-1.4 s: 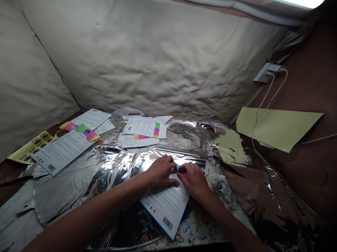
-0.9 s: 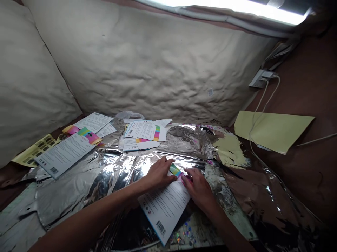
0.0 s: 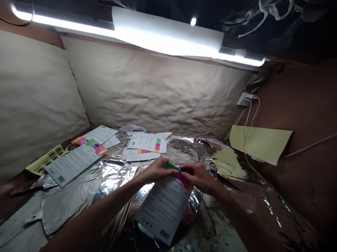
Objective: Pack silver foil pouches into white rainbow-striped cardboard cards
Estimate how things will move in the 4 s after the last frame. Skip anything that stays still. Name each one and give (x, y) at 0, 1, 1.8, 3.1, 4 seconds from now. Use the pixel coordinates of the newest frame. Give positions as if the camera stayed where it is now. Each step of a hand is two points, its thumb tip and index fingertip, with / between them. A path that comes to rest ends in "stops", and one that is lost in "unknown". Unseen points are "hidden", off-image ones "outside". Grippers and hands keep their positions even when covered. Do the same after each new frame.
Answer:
white rainbow-striped cardboard card: (164, 203) (157, 182) (177, 178) (70, 156) (61, 150)
left hand: (180, 173)/(173, 175) (171, 160)/(167, 159) (170, 152)/(171, 159) (96, 164)/(101, 148) (88, 153)/(97, 138)
right hand: (180, 173)/(177, 173) (174, 161)/(171, 161) (189, 151)/(179, 156) (144, 171)/(141, 162) (109, 156)/(112, 154)

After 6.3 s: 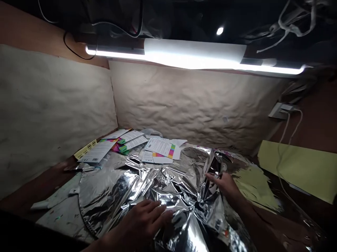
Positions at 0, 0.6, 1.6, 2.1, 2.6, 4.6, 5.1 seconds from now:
silver foil pouch: (171, 196) (181, 193) (174, 204) (176, 204) (188, 209) (222, 205) (200, 197)
right hand: (205, 171)/(207, 171) (219, 167)/(225, 164) (149, 171)/(154, 171) (157, 197)/(157, 181) (162, 207)/(163, 186) (304, 225)/(294, 219) (218, 210)/(210, 191)

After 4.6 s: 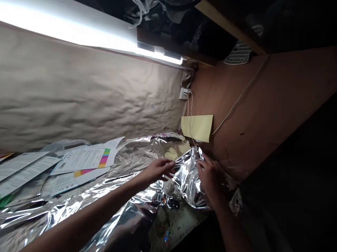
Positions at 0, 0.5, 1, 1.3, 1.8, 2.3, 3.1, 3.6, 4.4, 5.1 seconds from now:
silver foil pouch: (161, 183) (125, 199) (113, 222) (101, 232) (102, 224) (95, 233) (134, 146) (135, 236) (147, 177) (148, 173)
right hand: (200, 164)/(197, 163) (138, 203)/(131, 188) (127, 200)/(127, 183) (127, 204)/(130, 181) outside/(90, 228) outside/(103, 200) (160, 117)/(151, 113) outside (166, 167)/(173, 174) (166, 159)/(168, 166)

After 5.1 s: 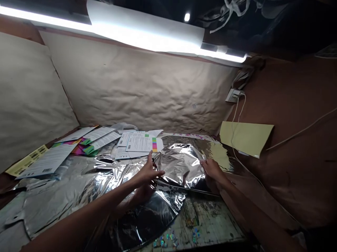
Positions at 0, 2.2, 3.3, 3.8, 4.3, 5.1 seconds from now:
silver foil pouch: (182, 167) (162, 197) (169, 206) (168, 196) (167, 187) (169, 184)
left hand: (166, 173)/(151, 152) (146, 214)/(150, 217) outside/(159, 225) (148, 204)/(143, 203) (151, 179)/(143, 185) (164, 192)/(162, 172)
right hand: (200, 160)/(201, 167) (179, 213)/(173, 211) (190, 250)/(181, 235) (183, 193)/(186, 204) (186, 183)/(192, 189) (170, 199)/(168, 180)

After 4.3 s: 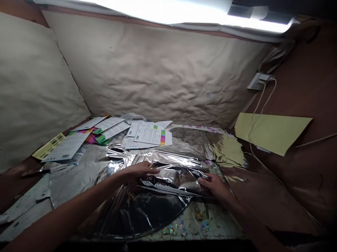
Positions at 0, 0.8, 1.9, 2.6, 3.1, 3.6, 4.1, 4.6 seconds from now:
silver foil pouch: (176, 179) (179, 177) (174, 204) (175, 185) (179, 197) (181, 204) (182, 189) (185, 188)
left hand: (161, 171)/(153, 175) (173, 184)/(171, 164) (156, 221)/(169, 208) (165, 197)/(162, 206) (168, 212)/(176, 195) (167, 242)/(172, 200) (167, 187)/(164, 171) (181, 198)/(179, 176)
right hand: (197, 177)/(203, 183) (179, 191)/(177, 172) (194, 233)/(180, 223) (185, 199)/(192, 180) (191, 231)/(191, 209) (192, 216)/(185, 207) (188, 182)/(196, 198) (190, 184)/(191, 172)

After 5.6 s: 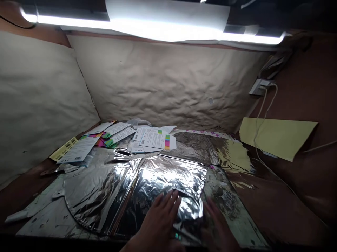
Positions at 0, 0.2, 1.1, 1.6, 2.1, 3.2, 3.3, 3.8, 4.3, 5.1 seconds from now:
silver foil pouch: (189, 213) (191, 222) (172, 140) (170, 139) (172, 140) (178, 140) (178, 141) hidden hidden hidden
white rainbow-striped cardboard card: (155, 140) (155, 140) (156, 143) (156, 143) (159, 146) (154, 138) (156, 140) (157, 137) (155, 139) (166, 142)
left hand: (180, 230)/(182, 199) (173, 230)/(185, 221) (155, 150)/(151, 139) (156, 154)/(153, 136) (157, 154)/(160, 134) (160, 151)/(165, 130) (162, 152)/(167, 131) (165, 151)/(167, 130) (168, 150)/(168, 130) (168, 139)/(158, 124)

